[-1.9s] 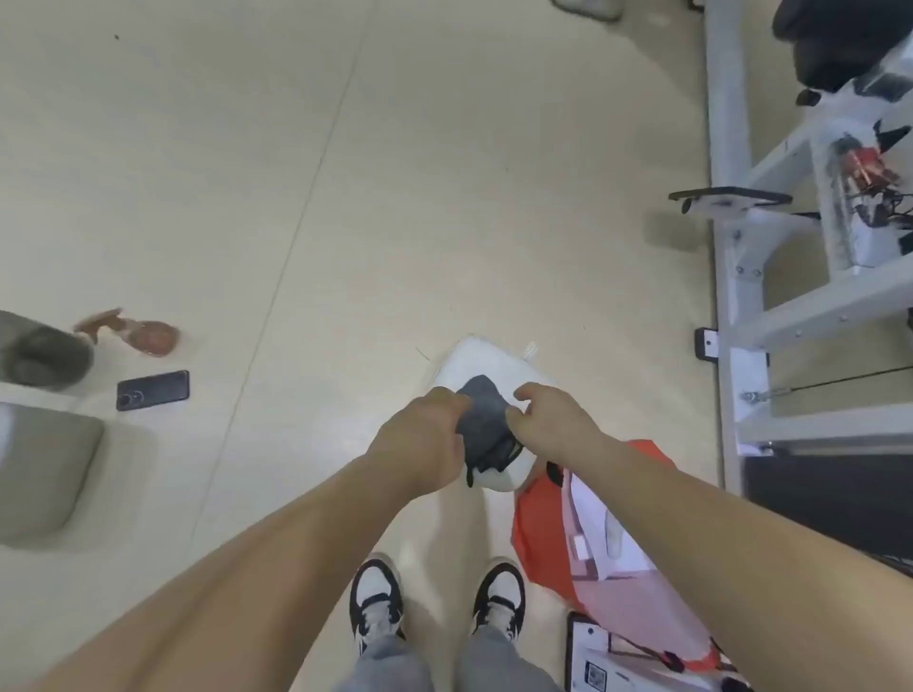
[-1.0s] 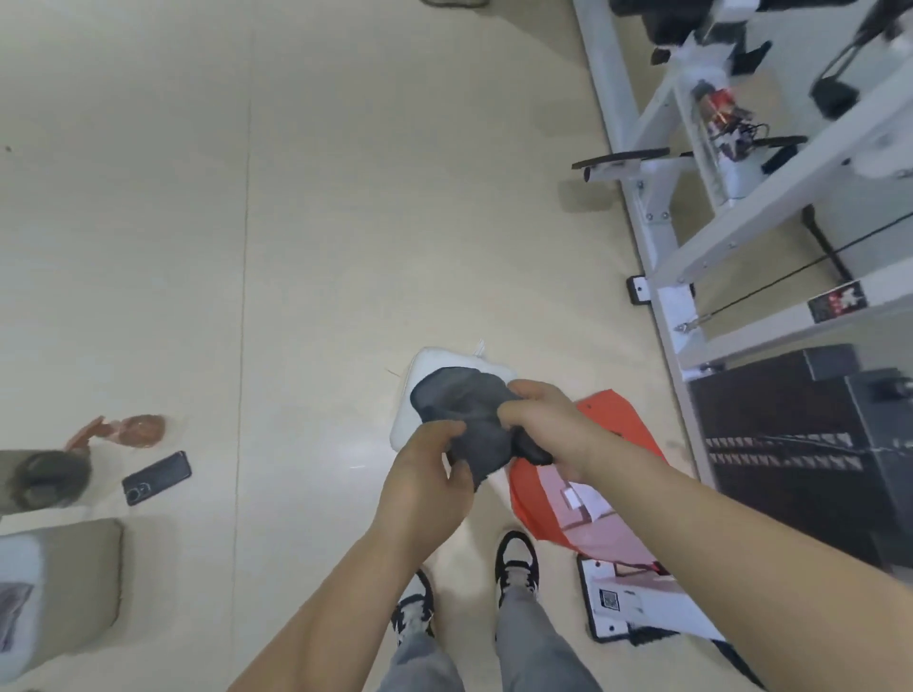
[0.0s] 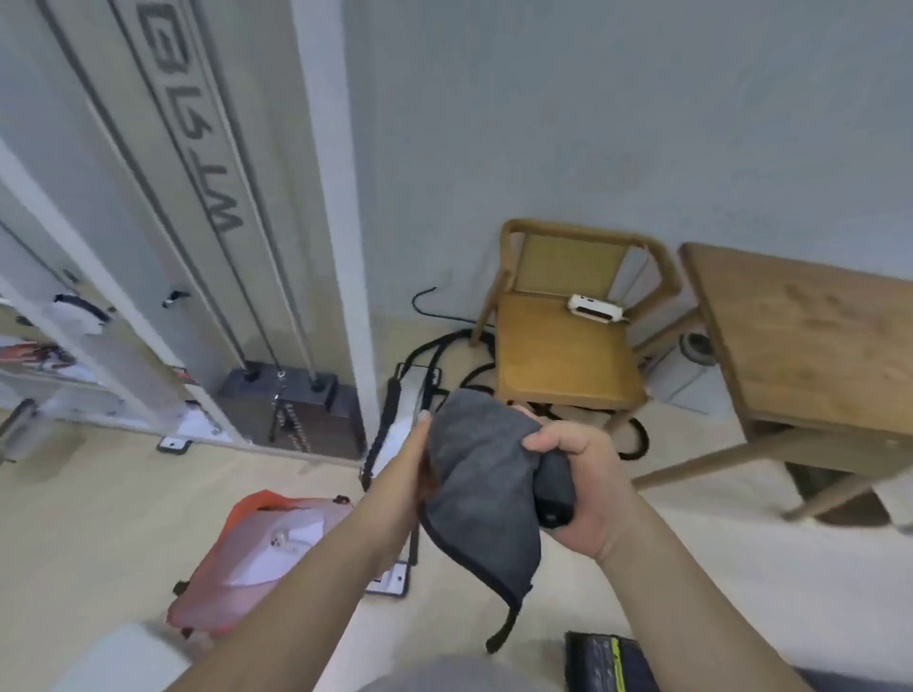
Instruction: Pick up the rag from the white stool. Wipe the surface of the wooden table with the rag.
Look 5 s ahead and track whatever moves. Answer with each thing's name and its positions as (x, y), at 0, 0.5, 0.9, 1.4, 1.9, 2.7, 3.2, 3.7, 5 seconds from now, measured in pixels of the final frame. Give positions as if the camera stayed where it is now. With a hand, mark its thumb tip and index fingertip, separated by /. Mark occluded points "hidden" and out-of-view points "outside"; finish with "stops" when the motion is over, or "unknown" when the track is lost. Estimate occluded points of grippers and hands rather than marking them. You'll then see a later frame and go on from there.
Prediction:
dark gray rag with green lining: (488, 491) (753, 424) (781, 347) (825, 326) (818, 299) (805, 362) (818, 368) (791, 365) (783, 353)
left hand: (438, 408)/(457, 431) (716, 357)/(754, 406) (789, 318)/(787, 343) (842, 310)/(830, 322) (815, 309)/(811, 305) (820, 393)/(811, 377) (799, 387)/(824, 380) (760, 383)/(790, 374) (769, 374)/(784, 366)
right hand: (517, 452)/(475, 430) (785, 395)/(733, 381) (812, 337)/(791, 343) (851, 333)/(836, 340) (860, 389)/(873, 398) (836, 403)/(872, 390) (837, 402)/(875, 389) (836, 398)/(876, 387) (839, 393)/(872, 385)

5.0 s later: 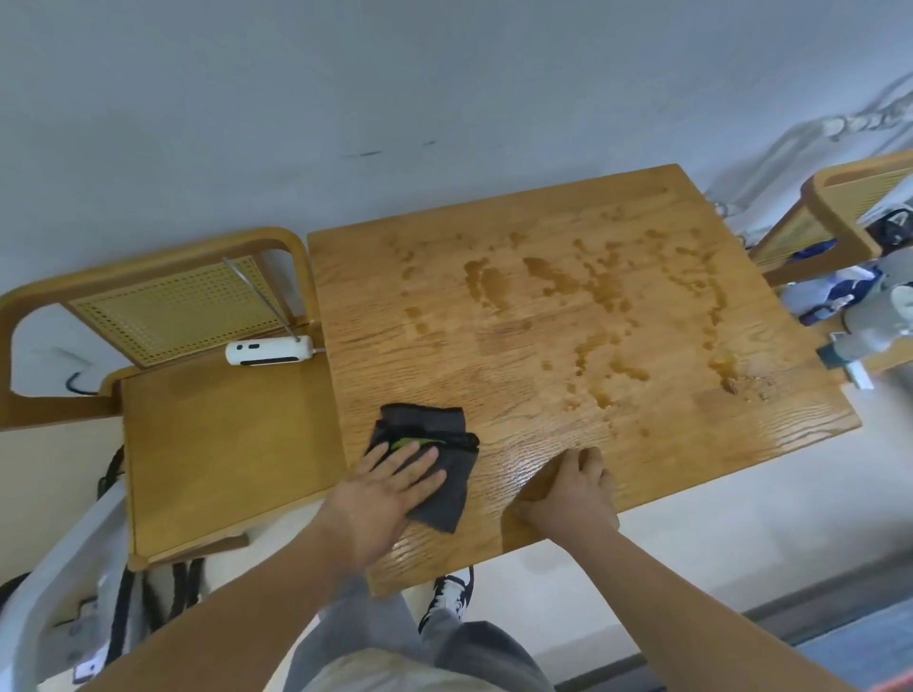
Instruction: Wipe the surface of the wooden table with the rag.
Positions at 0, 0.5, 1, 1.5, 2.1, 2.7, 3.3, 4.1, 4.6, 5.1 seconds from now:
dark gray rag with green lining: (424, 461) (384, 401) (377, 303) (394, 270) (374, 299) (393, 256) (362, 236) (377, 342) (411, 359) (515, 453)
left hand: (405, 511)/(439, 470) (378, 452)/(403, 408) (378, 346)/(398, 311) (404, 304)/(419, 273) (354, 335)/(390, 316) (367, 279)/(402, 262) (361, 272)/(377, 238) (333, 371)/(376, 355) (382, 397)/(420, 371) (485, 491)/(526, 463)
right hand: (517, 499)/(574, 445) (465, 427)/(505, 347) (459, 397)/(492, 332) (454, 400)/(494, 326) (416, 348)/(444, 285) (426, 343)/(444, 288) (419, 350)/(444, 286) (426, 348)/(442, 285) (474, 424)/(480, 358) (569, 516)/(561, 448)

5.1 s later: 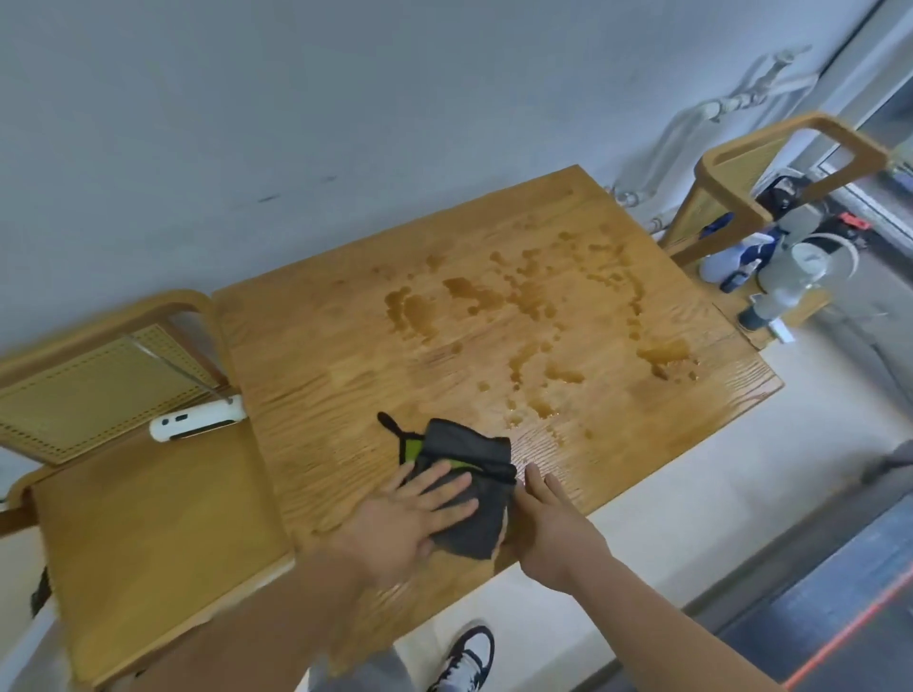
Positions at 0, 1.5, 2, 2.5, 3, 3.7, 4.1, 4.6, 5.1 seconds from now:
dark gray rag with green lining: (462, 484) (506, 389) (502, 368) (541, 357) (531, 401) (532, 451) (583, 451) (574, 421) (484, 356)
left hand: (437, 531)/(474, 493) (525, 427)/(523, 384) (537, 401)/(521, 364) (574, 393)/(566, 359) (565, 447)/(556, 406) (530, 510)/(537, 464) (570, 507)/(595, 460) (565, 469)/(571, 431) (433, 450)/(414, 398)
right hand: (526, 538)/(508, 468) (618, 462)/(613, 388) (609, 465)/(614, 381) (613, 467)/(613, 385) (616, 466)/(614, 383) (616, 465)/(614, 384) (634, 417)/(618, 395) (590, 436)/(563, 398) (472, 390)/(457, 353)

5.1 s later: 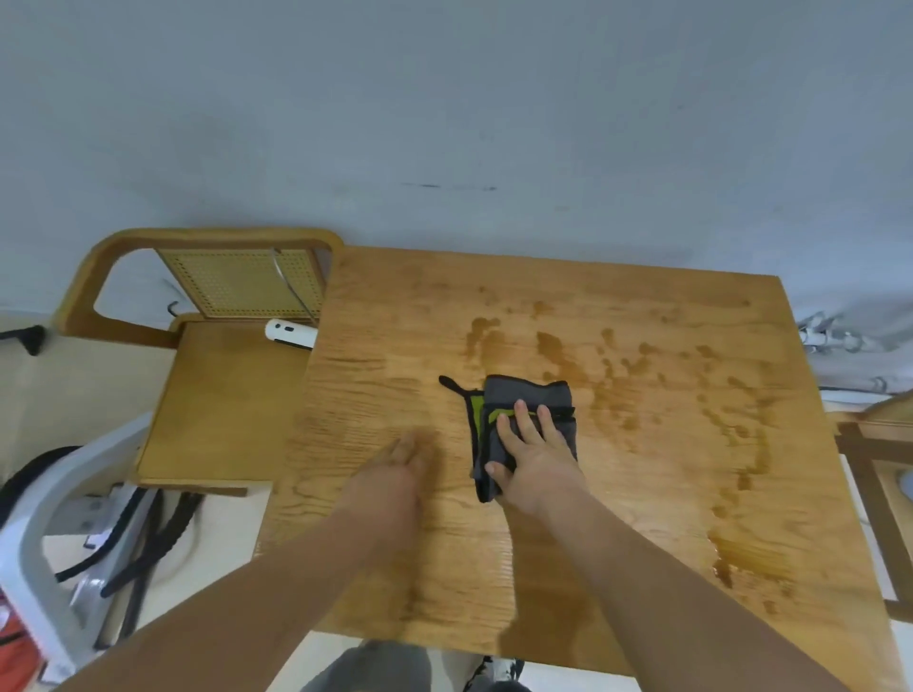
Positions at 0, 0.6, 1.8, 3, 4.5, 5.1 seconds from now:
dark gray rag with green lining: (525, 431) (489, 402) (470, 268) (453, 296) (538, 383) (532, 270)
left hand: (414, 491)/(430, 432) (418, 382)/(414, 310) (417, 380)/(414, 308) (417, 383)/(410, 308) (456, 398)/(459, 304) (453, 396)/(459, 299)
right hand: (491, 457)/(502, 412) (461, 426)/(468, 386) (446, 291)/(454, 260) (427, 323)/(435, 291) (520, 416)/(522, 376) (508, 290)/(515, 261)

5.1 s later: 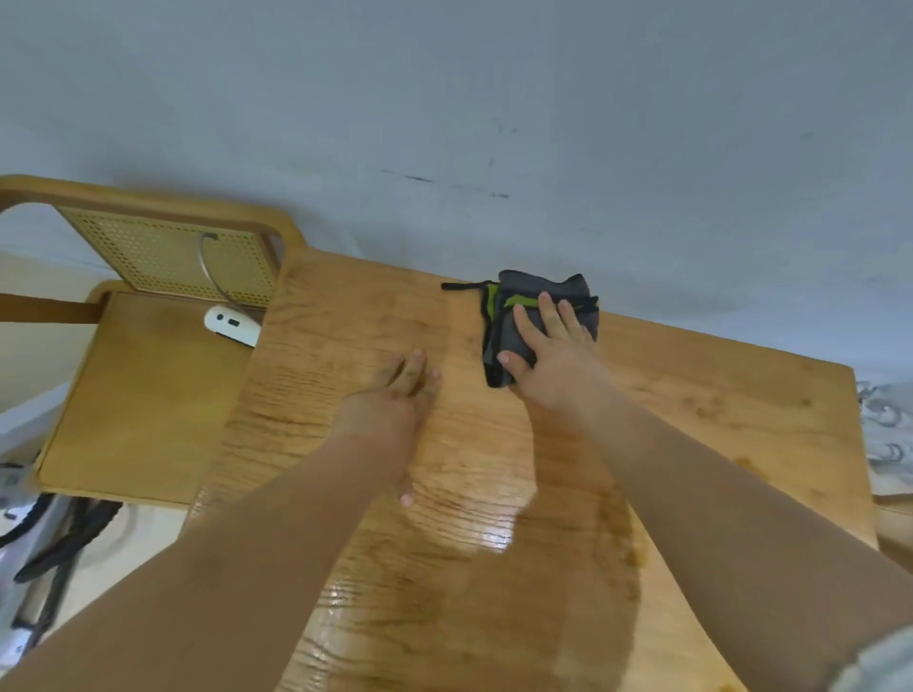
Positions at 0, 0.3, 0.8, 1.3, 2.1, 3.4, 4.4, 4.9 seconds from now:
dark gray rag with green lining: (541, 325) (520, 376) (516, 587) (627, 512) (617, 446) (609, 500) (549, 574) (442, 341)
left hand: (410, 495)/(437, 357) (409, 502)/(436, 362) (413, 499)/(452, 409) (480, 526)/(529, 402) (486, 521)/(522, 388) (483, 527)/(511, 393) (579, 644)/(569, 552) (470, 374)/(455, 314)
right hand: (504, 351)/(520, 305) (487, 408)/(506, 359) (474, 634)/(501, 562) (591, 557)/(607, 489) (581, 490)/(595, 432) (564, 538)/(590, 472) (624, 615)/(640, 532) (565, 517)/(572, 424)

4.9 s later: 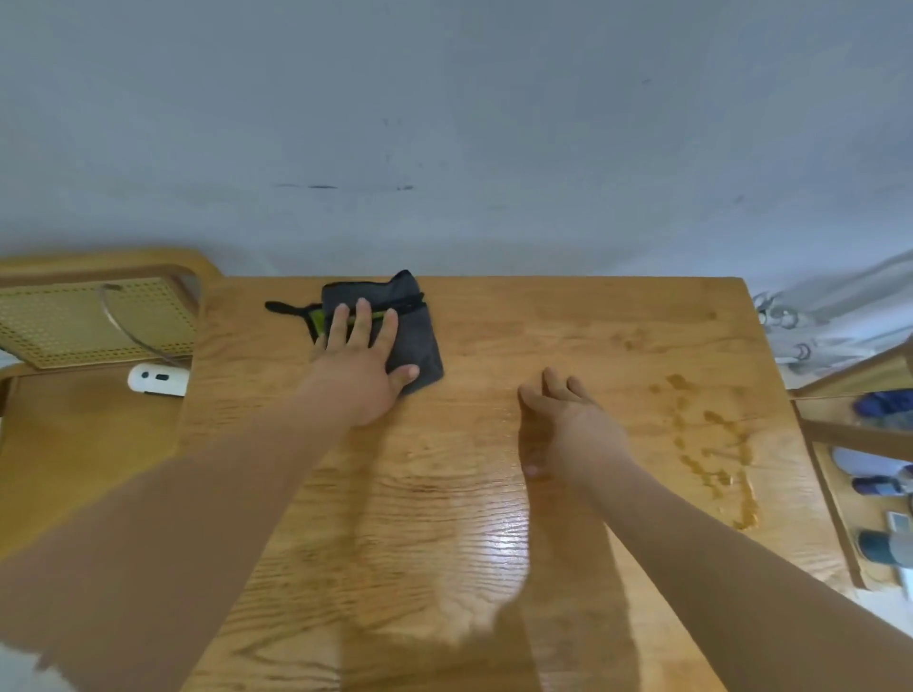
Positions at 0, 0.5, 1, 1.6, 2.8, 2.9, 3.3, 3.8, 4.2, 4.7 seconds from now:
dark gray rag with green lining: (379, 335) (462, 399) (486, 540) (636, 672) outside (775, 660) (858, 681) (798, 598) (776, 473) (744, 559)
left hand: (414, 359)/(386, 307) (461, 451)/(475, 389) (518, 614)/(504, 549) outside/(646, 668) outside outside/(787, 667) outside/(866, 674) (658, 588)/(632, 478) (657, 577)/(589, 430) (661, 577)/(597, 432)
right hand: (533, 469)/(520, 383) (536, 469)/(523, 387) (550, 468)/(538, 401) outside/(859, 608) outside outside outside (766, 623)/(748, 548) (734, 497)/(737, 431) (720, 603)/(697, 530)

